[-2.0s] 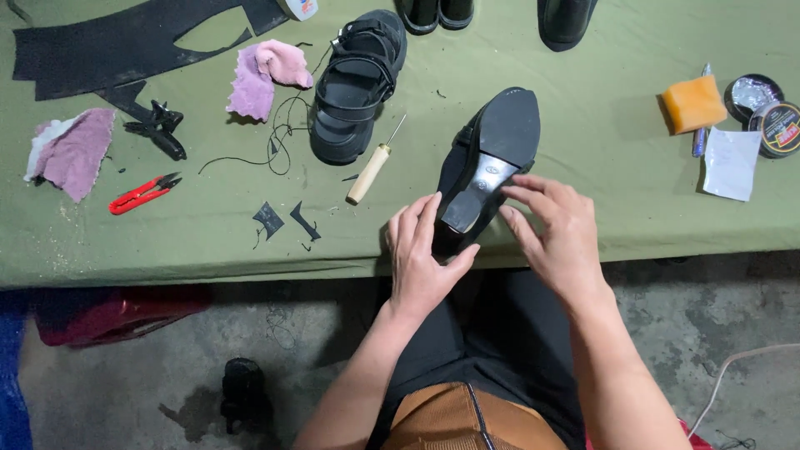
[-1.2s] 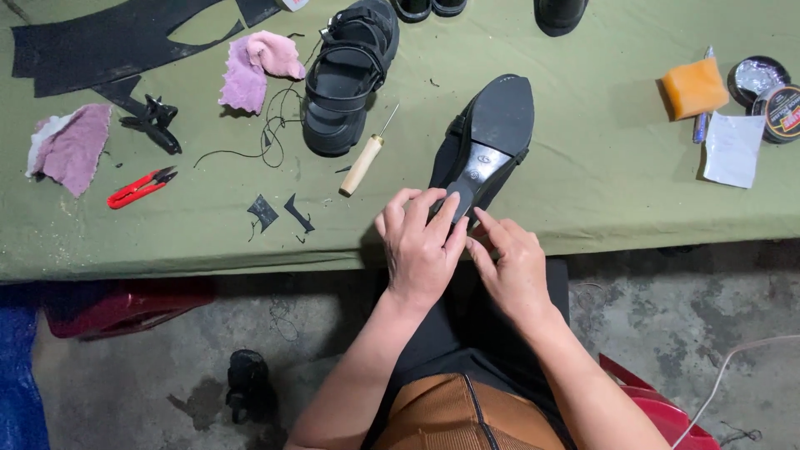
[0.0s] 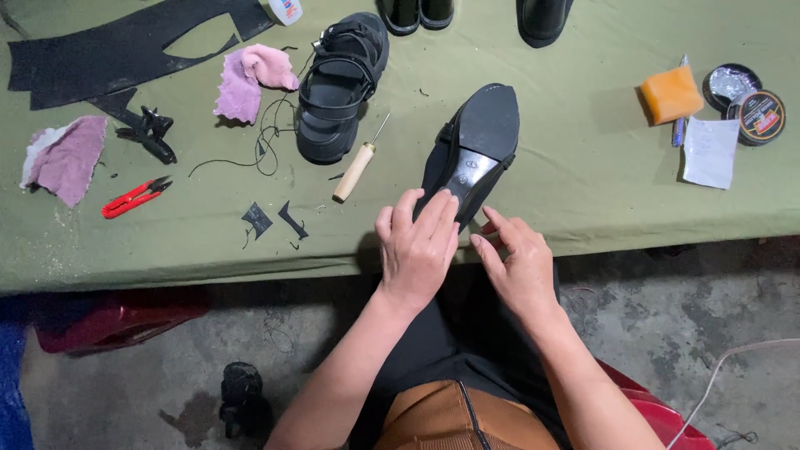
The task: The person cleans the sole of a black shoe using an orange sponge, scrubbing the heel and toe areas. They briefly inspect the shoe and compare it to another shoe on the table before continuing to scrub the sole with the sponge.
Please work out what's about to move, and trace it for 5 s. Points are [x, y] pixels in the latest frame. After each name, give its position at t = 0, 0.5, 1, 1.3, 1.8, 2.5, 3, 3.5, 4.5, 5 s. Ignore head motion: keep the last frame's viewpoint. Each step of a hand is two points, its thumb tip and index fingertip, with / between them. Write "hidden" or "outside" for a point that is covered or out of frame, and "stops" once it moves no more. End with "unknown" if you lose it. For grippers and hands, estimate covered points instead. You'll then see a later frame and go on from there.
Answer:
orange sponge: [671, 95] [671, 95] [671, 95] [671, 95] [671, 95] [667, 86] [558, 124] [486, 185] [492, 160] [483, 106]
small black rubber heel pad: [452, 199] [449, 197] [448, 201] [448, 204] [431, 194] stops
left hand: [456, 220]/[457, 199] [456, 228]/[454, 205] [450, 226]/[450, 210] [450, 238]/[445, 220] [451, 236]/[424, 202] [440, 229]/[420, 196] [447, 224]/[422, 190] [451, 222]/[421, 191] [429, 215]/[409, 175] [426, 209]/[410, 176]
right hand: [474, 239]/[483, 210] [483, 238]/[492, 209] [480, 239]/[488, 209] [493, 236]/[499, 208] [541, 180]/[542, 172] [641, 103]/[695, 65] [553, 140]/[562, 116] [483, 198]/[484, 186] [502, 176]/[498, 169] [487, 122]/[485, 102]

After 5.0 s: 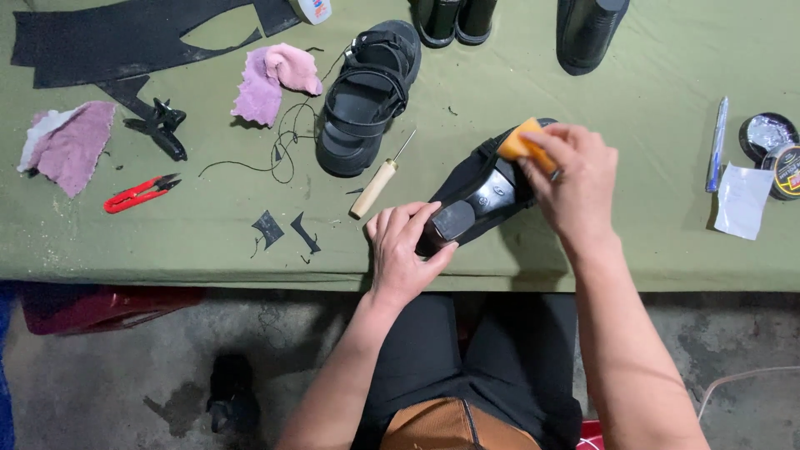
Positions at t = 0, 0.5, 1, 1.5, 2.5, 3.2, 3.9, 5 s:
orange sponge: [525, 144] [591, 117] [653, 158] [656, 170] [656, 170] [656, 170] [656, 170] [655, 159]
right hand: [523, 156]/[524, 137] [588, 128]/[596, 102] [620, 166]/[652, 139] [527, 156]/[544, 131] [506, 163]/[530, 140] [518, 158]/[519, 151] [524, 154]/[524, 159] [638, 171]/[664, 150]

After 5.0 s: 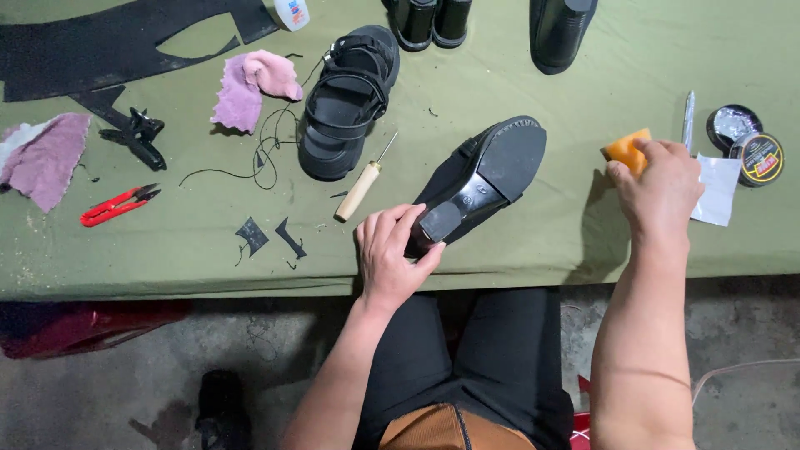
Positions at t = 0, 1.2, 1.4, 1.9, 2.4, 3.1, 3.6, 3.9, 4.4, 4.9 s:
black heeled shoe: [478, 186] [470, 187] [470, 186] [471, 188] [477, 186] [473, 188] [463, 194] [460, 195] [467, 193] [480, 188]
orange sponge: [629, 151] [628, 157] [628, 157] [628, 157] [623, 153] [549, 125] [453, 155] [450, 145] [465, 114] [545, 143]
right hand: [614, 164]/[637, 143] [498, 184]/[512, 156] [496, 183]/[512, 155] [499, 177]/[512, 152] [603, 167]/[622, 150] [564, 135]/[553, 121] [469, 142]/[461, 150] [455, 131]/[454, 141] [501, 117]/[471, 110] [560, 156]/[551, 146]

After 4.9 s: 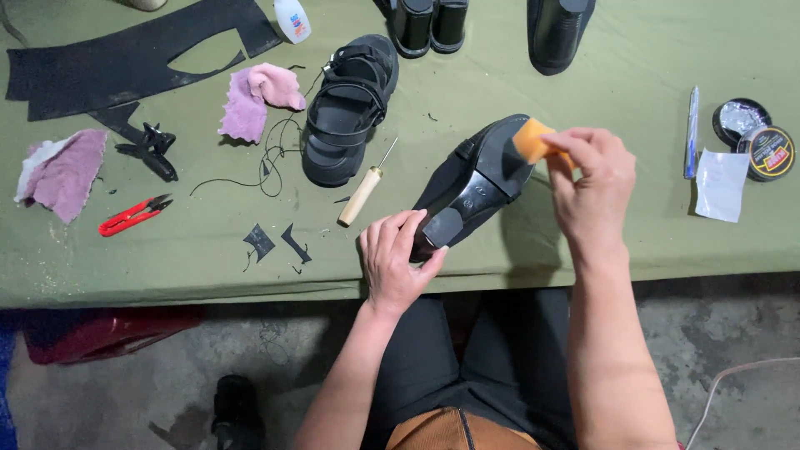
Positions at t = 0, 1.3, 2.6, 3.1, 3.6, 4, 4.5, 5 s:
orange sponge: [536, 141] [504, 138] [574, 171] [549, 183] [531, 208] [472, 239] [594, 172] [574, 172]
small black rubber heel pad: [442, 226] [442, 226] [442, 226] [442, 226] [442, 226] [449, 212] [453, 205] [449, 204]
right hand: [554, 154]/[544, 144] [519, 152]/[510, 142] [578, 180]/[585, 161] [559, 178]/[565, 166] [546, 213]/[554, 193] [484, 251]/[481, 240] [606, 192]/[604, 176] [459, 212]/[462, 206]

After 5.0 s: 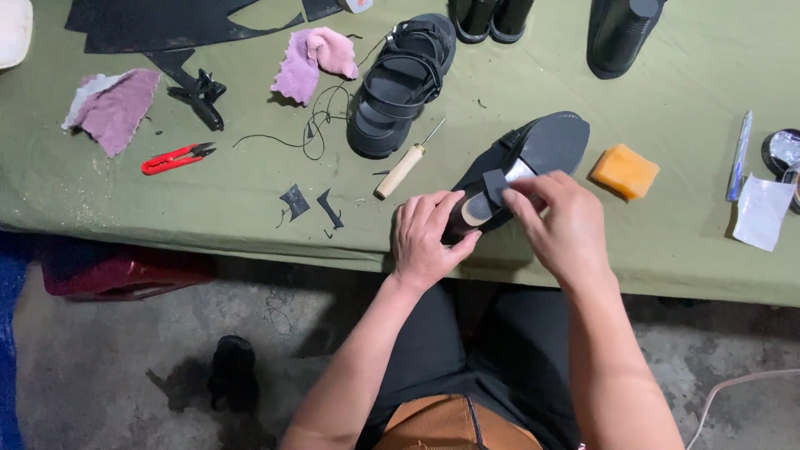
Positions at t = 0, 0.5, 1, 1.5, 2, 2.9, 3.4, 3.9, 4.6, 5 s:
black heeled shoe: [516, 169] [495, 172] [507, 176] [513, 175] [517, 173] [523, 175] stops
orange sponge: [625, 171] [625, 171] [625, 171] [625, 171] [625, 171] [625, 171] [620, 168] [621, 132] [551, 138] [524, 203]
small black rubber heel pad: [495, 186] [506, 185] [516, 184] [478, 204] [476, 207] [487, 204] stops
left hand: [478, 231]/[460, 194] [478, 229]/[460, 193] [475, 229]/[459, 194] [476, 232]/[462, 193] [473, 230]/[461, 190] [489, 225]/[484, 199] [494, 215]/[485, 203] [471, 198]/[490, 204] [489, 221]/[490, 202] [491, 226]/[491, 205]
right hand: [505, 194]/[509, 190] [481, 175]/[513, 177] [528, 176]/[525, 173] [489, 219]/[482, 219] [480, 223]/[477, 219] [589, 186]/[590, 179] [618, 190]/[634, 167] [628, 151]/[637, 134] [573, 156]/[562, 141] [539, 217]/[528, 203]

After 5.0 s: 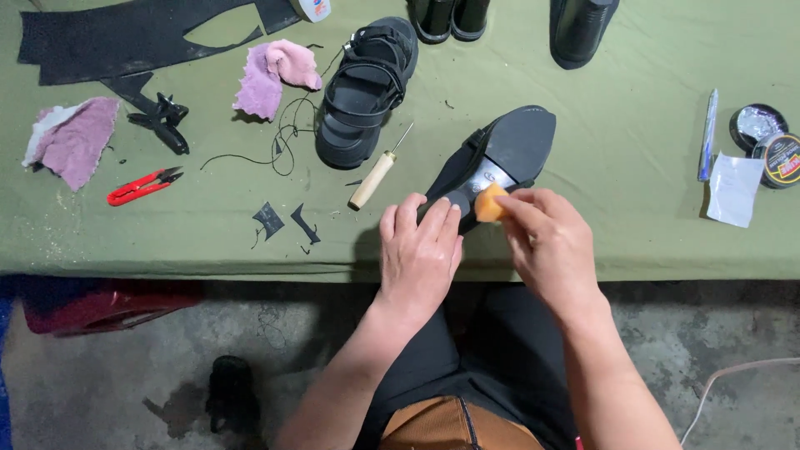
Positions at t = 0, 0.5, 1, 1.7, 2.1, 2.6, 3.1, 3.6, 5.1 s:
black heeled shoe: [488, 171] [490, 173] [499, 178] [495, 183] [491, 186] [487, 178] [512, 174] [536, 175] [539, 172]
orange sponge: [492, 204] [583, 183] [565, 192] [526, 219] [466, 279] [498, 268] [542, 249] [611, 246] [539, 268]
small black rubber heel pad: [456, 204] [455, 204] [459, 209] [456, 211] [452, 215] [451, 208] [451, 208] [451, 208] [554, 225]
left hand: [460, 230]/[458, 210] [457, 231]/[455, 209] [447, 230]/[459, 205] [437, 241]/[453, 191] [438, 234]/[453, 191] [429, 252]/[413, 201] [500, 265]/[479, 223] [511, 257]/[510, 226] [527, 211]/[558, 226]
right hand: [509, 217]/[496, 204] [593, 193]/[599, 177] [577, 194]/[584, 175] [537, 233]/[549, 211] [481, 286]/[476, 270] [512, 274]/[516, 251] [552, 257]/[562, 236] [622, 256]/[634, 237] [542, 283]/[534, 272]

